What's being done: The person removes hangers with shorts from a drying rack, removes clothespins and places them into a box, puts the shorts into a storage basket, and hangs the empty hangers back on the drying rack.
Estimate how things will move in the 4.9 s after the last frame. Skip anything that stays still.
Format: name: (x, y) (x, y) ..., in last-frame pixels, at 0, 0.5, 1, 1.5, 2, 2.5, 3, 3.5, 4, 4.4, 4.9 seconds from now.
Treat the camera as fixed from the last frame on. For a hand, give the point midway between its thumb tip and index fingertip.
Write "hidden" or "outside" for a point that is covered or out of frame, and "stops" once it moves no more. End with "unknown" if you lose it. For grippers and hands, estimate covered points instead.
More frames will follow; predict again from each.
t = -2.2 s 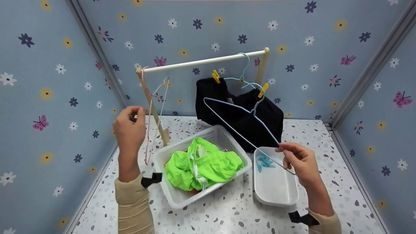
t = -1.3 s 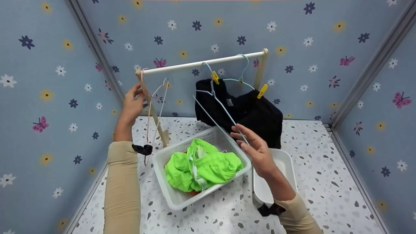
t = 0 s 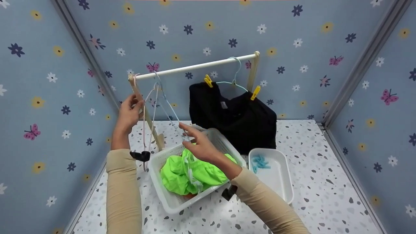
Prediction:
blue wire hanger: (169, 112) (154, 106) stops
mint green wire hanger: (234, 84) (234, 84) (234, 84) (234, 84) (234, 84) (232, 84) (231, 83) (228, 79) (228, 83) (227, 88) (218, 100)
black shorts: (235, 118) (235, 118) (235, 118) (235, 118) (235, 118) (232, 120) (235, 121) (230, 119) (229, 125) (224, 130) (213, 136)
yellow clothespin: (255, 93) (255, 93) (255, 93) (255, 93) (255, 93) (252, 97) (252, 95) (253, 91) (259, 95) (260, 99) (253, 106)
yellow clothespin: (209, 81) (209, 81) (209, 81) (209, 81) (209, 81) (208, 78) (209, 79) (201, 75) (195, 79) (189, 86) (178, 100)
left hand: (139, 95) (138, 95) (138, 95) (138, 95) (138, 96) (137, 96) (137, 95) (139, 95) (138, 96) (137, 96) (134, 112)
right hand: (177, 129) (176, 139) (196, 137) (230, 111) (256, 97) (247, 102) (247, 100) (249, 97) (255, 103) (256, 107) (250, 115)

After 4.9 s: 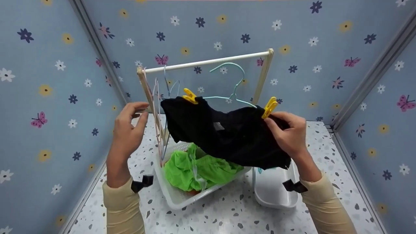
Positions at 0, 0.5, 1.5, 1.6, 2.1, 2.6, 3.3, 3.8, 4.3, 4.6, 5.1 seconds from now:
mint green wire hanger: (232, 99) (225, 114) (205, 116) (204, 116) (210, 128) (217, 135) stops
black shorts: (224, 135) (218, 143) (201, 150) (200, 151) (204, 157) (208, 161) stops
yellow clothespin: (269, 107) (261, 119) (232, 112) (228, 112) (231, 124) (236, 133) (238, 139) (245, 139) (250, 135) (257, 137) (261, 140)
yellow clothespin: (190, 96) (180, 114) (165, 129) (165, 131) (175, 140) (186, 145) (193, 146) (190, 146) stops
left hand: (143, 105) (164, 115) (147, 134) (146, 136) (155, 145) (165, 149) (174, 150) stops
right hand: (262, 116) (254, 124) (228, 114) (227, 114) (231, 122) (234, 128) (236, 135) (247, 132) (253, 130) (260, 131) (258, 136)

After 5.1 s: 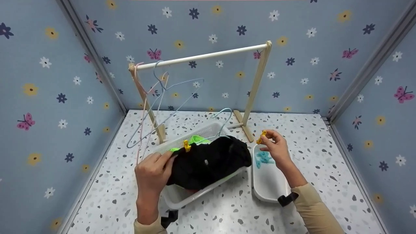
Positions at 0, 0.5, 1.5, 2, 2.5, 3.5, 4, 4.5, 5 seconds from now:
mint green wire hanger: (217, 135) (218, 135) (218, 136) (218, 136) (220, 136) (234, 146) (243, 149) (240, 150) (245, 145)
black shorts: (209, 162) (209, 163) (208, 164) (209, 164) (209, 165) (207, 172) stops
yellow clothespin: (261, 137) (267, 143) (268, 149) (260, 159) stops
yellow clothespin: (187, 146) (186, 146) (185, 147) (186, 147) (189, 148) (212, 156) (218, 161) (216, 160) (224, 155)
left hand: (168, 151) (169, 152) (169, 152) (168, 153) (171, 154) (191, 159) (196, 162) stops
right hand: (257, 131) (260, 136) (259, 144) (260, 140) (256, 129) (214, 149) (212, 158) (213, 162) (225, 146)

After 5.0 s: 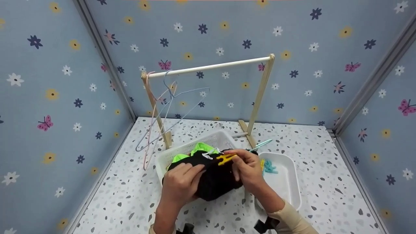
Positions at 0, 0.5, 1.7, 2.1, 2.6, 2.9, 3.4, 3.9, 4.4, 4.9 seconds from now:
mint green wire hanger: (247, 150) (239, 150) (238, 149) (238, 149) (237, 149) (236, 149) (236, 149) (233, 148) (222, 149) (210, 156)
black shorts: (213, 175) (212, 175) (214, 174) (214, 174) (214, 174) (213, 174) (213, 174) (213, 175) (212, 174) (205, 180)
yellow clothespin: (226, 159) (240, 155) (274, 148) (275, 149) (273, 156) (274, 163) stops
left hand: (199, 164) (195, 163) (191, 163) (191, 163) (189, 164) (189, 164) (189, 164) (187, 164) (184, 162) (187, 166)
right hand: (228, 150) (239, 150) (269, 144) (270, 147) (268, 151) (268, 152) (270, 147) (244, 149) (239, 147) (223, 147)

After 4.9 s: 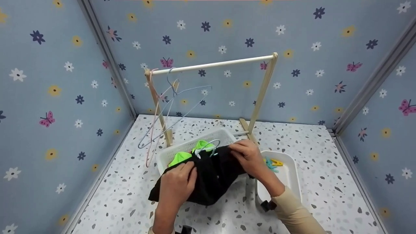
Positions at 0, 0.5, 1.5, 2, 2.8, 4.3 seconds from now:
mint green wire hanger: (213, 153) (200, 152) (190, 146) (189, 134) (209, 129) (258, 138)
black shorts: (208, 177) (203, 176) (201, 170) (202, 164) (206, 163) (219, 161)
left hand: (190, 163) (178, 164) (166, 160) (164, 150) (181, 137) (223, 125)
right hand: (225, 145) (225, 139) (243, 132) (230, 128) (259, 120) (292, 141)

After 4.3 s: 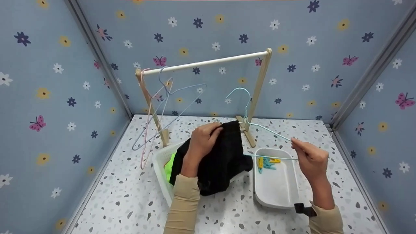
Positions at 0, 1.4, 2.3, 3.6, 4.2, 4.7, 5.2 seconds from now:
mint green wire hanger: (254, 136) (258, 137) (263, 134) (265, 116) (254, 105) (231, 97) (223, 97)
black shorts: (214, 161) (210, 165) (210, 165) (205, 165) stops
left hand: (217, 124) (190, 136) (189, 144) (128, 99) (137, 83) (142, 84) (141, 84)
right hand: (288, 139) (298, 143) (301, 143) (309, 135) (293, 122) (266, 111) (243, 104)

